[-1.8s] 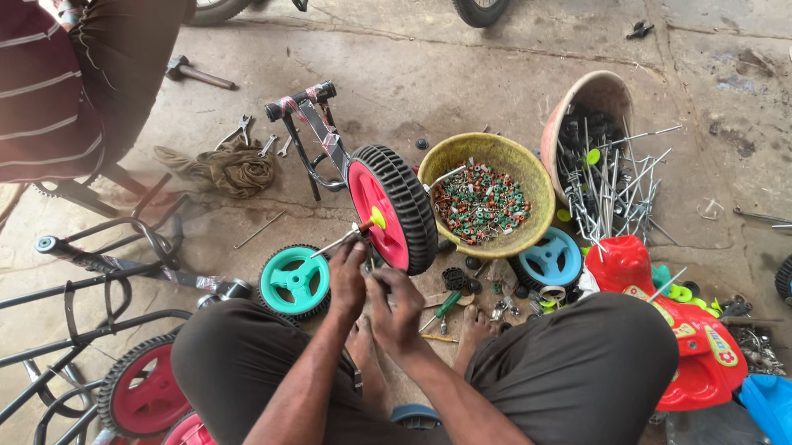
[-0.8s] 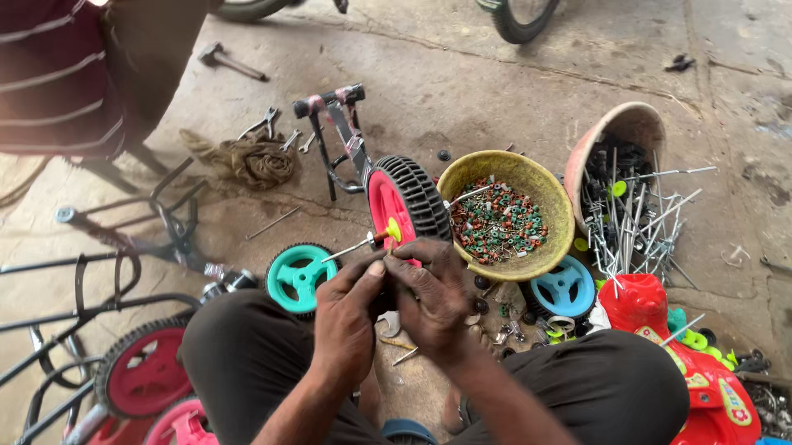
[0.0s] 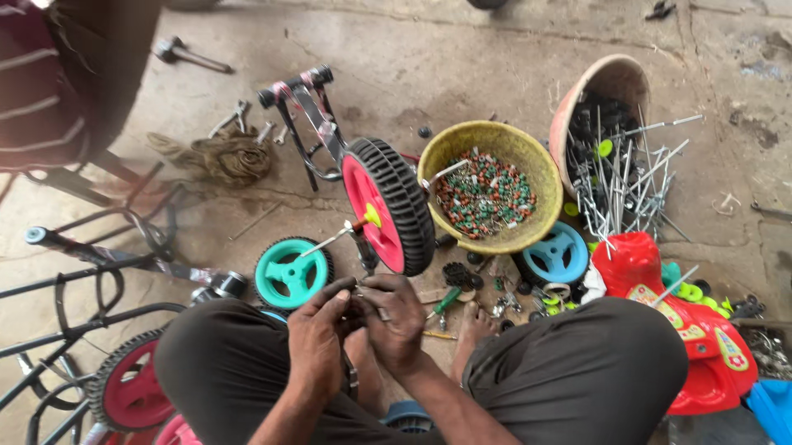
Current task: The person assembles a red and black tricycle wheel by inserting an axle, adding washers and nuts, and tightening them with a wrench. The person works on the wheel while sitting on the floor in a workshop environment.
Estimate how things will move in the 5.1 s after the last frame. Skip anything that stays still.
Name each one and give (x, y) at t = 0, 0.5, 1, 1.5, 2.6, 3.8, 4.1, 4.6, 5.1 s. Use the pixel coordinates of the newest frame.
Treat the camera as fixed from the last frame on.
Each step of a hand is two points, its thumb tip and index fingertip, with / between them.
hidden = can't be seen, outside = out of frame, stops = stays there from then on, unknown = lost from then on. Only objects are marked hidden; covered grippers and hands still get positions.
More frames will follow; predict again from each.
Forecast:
left hand: (345, 295)/(354, 281) (329, 277)/(329, 263) (309, 274)/(320, 273) (326, 229)/(331, 226) (330, 222)/(335, 215) (332, 223)/(333, 211) (333, 224)/(333, 210) (332, 226)/(334, 213) (335, 226)/(341, 218)
right hand: (358, 296)/(362, 290) (350, 279)/(345, 262) (354, 280)/(363, 252) (359, 243)/(362, 225) (360, 242)/(365, 227) (360, 240)/(365, 223) (361, 239)/(366, 223) (360, 239)/(366, 222) (367, 233)/(371, 219)

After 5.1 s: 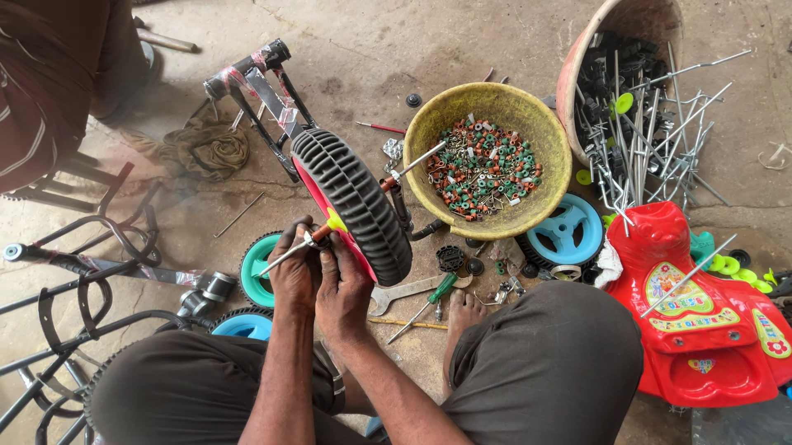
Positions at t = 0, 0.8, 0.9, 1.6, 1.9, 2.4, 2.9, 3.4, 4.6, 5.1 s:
black tricycle frame with red and black wheel: (349, 206) (351, 213) (353, 211) (347, 212) (347, 212) (347, 213) (345, 212) (343, 211) (380, 217) (352, 201)
left hand: (297, 231)/(306, 220) (297, 224)/(315, 230) (295, 225)/(315, 229) (305, 227)/(318, 223) (311, 226)/(319, 233) (313, 231)/(319, 236) (304, 232)/(314, 237) (311, 226)/(319, 220) (342, 255)/(343, 255) (312, 229)/(315, 219)
right hand: (323, 245)/(329, 226) (321, 252)/(324, 234) (323, 249)/(327, 231) (322, 253)/(323, 238) (314, 257)/(322, 236) (316, 257)/(321, 239) (315, 258)/(320, 241) (311, 256)/(318, 239) (327, 250)/(332, 246) (300, 233)/(298, 231)

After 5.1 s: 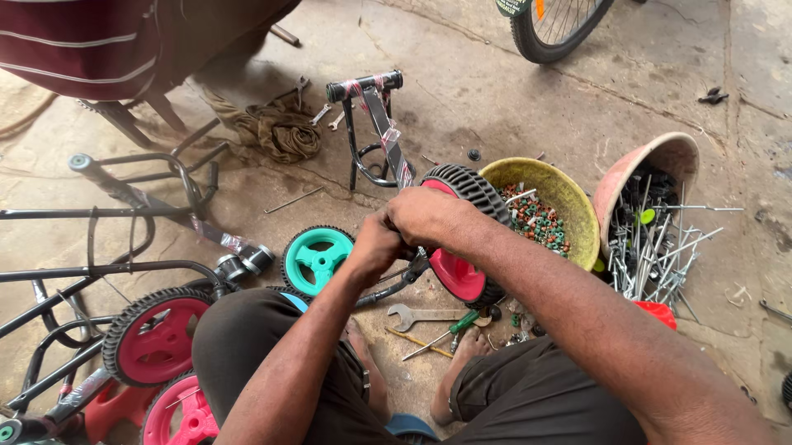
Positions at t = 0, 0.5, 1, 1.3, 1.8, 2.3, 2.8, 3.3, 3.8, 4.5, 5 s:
black tricycle frame with red and black wheel: (464, 222) (461, 236) (465, 231) (475, 234) (523, 285) (565, 327) (608, 348) (617, 355) stops
left hand: (418, 234)/(421, 226) (412, 267)/(405, 244) (423, 257)/(430, 242) (434, 269)/(436, 252) (476, 338)/(478, 307) (533, 372)/(527, 355) (577, 394)/(569, 370) (579, 397)/(577, 376) stops
right hand: (412, 234)/(405, 232) (520, 149)/(515, 146) (444, 179)/(443, 170) (474, 200)/(474, 189) (506, 323)/(500, 307) (551, 362)/(550, 348) (597, 376)/(598, 369) (607, 399)/(610, 391) (607, 394)/(612, 389) (606, 392)/(614, 395) (666, 402)/(670, 408)

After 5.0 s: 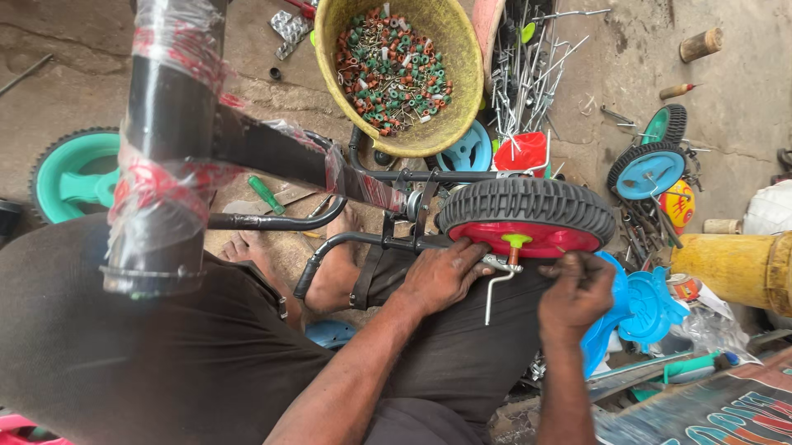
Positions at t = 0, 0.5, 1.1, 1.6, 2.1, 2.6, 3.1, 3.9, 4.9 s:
black tricycle frame with red and black wheel: (526, 219) (529, 215) (531, 215) (528, 207) (534, 213) (534, 211) (530, 205) outside (352, 9)
left hand: (489, 270)/(482, 250) (496, 267)/(491, 245) (496, 269)/(495, 244) (495, 263)/(500, 234) (496, 272)/(493, 251) (497, 268)/(493, 244) (494, 265)/(491, 233) (304, 89)/(294, 50) (309, 78)/(306, 65)
right hand: (568, 252)/(570, 255) (510, 267)/(514, 263) (523, 267)/(526, 260) (510, 246)/(506, 232) (509, 264)/(506, 254) (505, 268)/(497, 242) (531, 252)/(547, 233) (328, 136)/(317, 142) (324, 147)/(327, 134)

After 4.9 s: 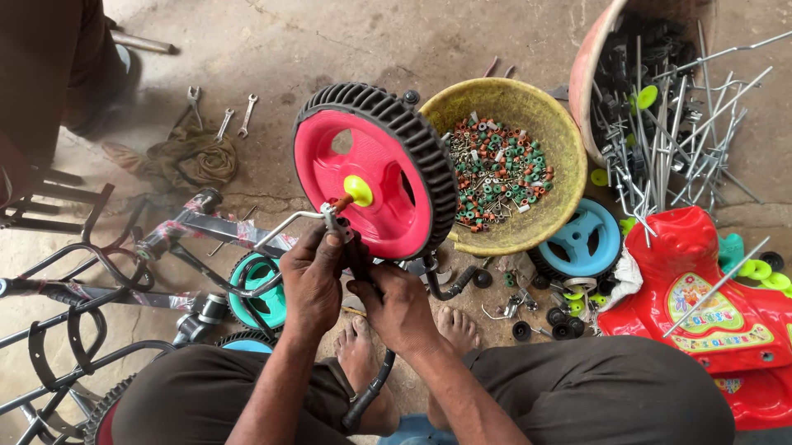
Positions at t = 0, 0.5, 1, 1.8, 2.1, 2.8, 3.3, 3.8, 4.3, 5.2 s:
black tricycle frame with red and black wheel: (374, 173) (375, 178) (374, 181) (374, 186) (376, 186) stops
left hand: (335, 235)/(344, 219) (315, 244)/(339, 221) (318, 239)/(329, 233) (318, 241)/(328, 245) (318, 241)/(327, 246) (355, 269)/(345, 255) (333, 255)/(337, 241) (327, 239)/(335, 245) (327, 234)/(338, 242) (333, 229)/(340, 237)
right hand: (354, 282)/(358, 270) (338, 267)/(362, 229) (335, 250)/(350, 231) (334, 260)/(353, 242) (335, 261)/(349, 245) (351, 267)/(356, 245) (342, 263)/(354, 259) (336, 266)/(352, 260) (339, 270)/(353, 256) (335, 271)/(351, 264)

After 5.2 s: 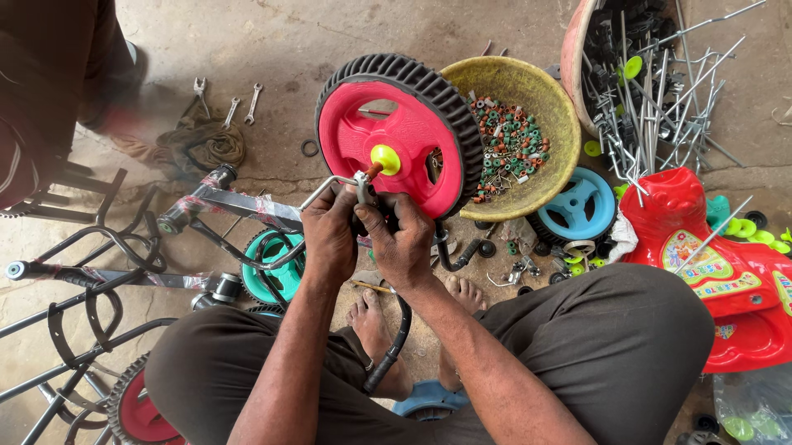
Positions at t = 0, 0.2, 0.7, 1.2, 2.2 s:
left hand: (352, 181)/(359, 188) (348, 200)/(355, 194) (349, 195)/(360, 191) (358, 190)/(368, 198) (386, 206)/(371, 205)
right hand: (359, 211)/(372, 208) (359, 210)/(373, 207) (358, 212)/(370, 201) (370, 215)/(372, 208) (390, 218)/(387, 204)

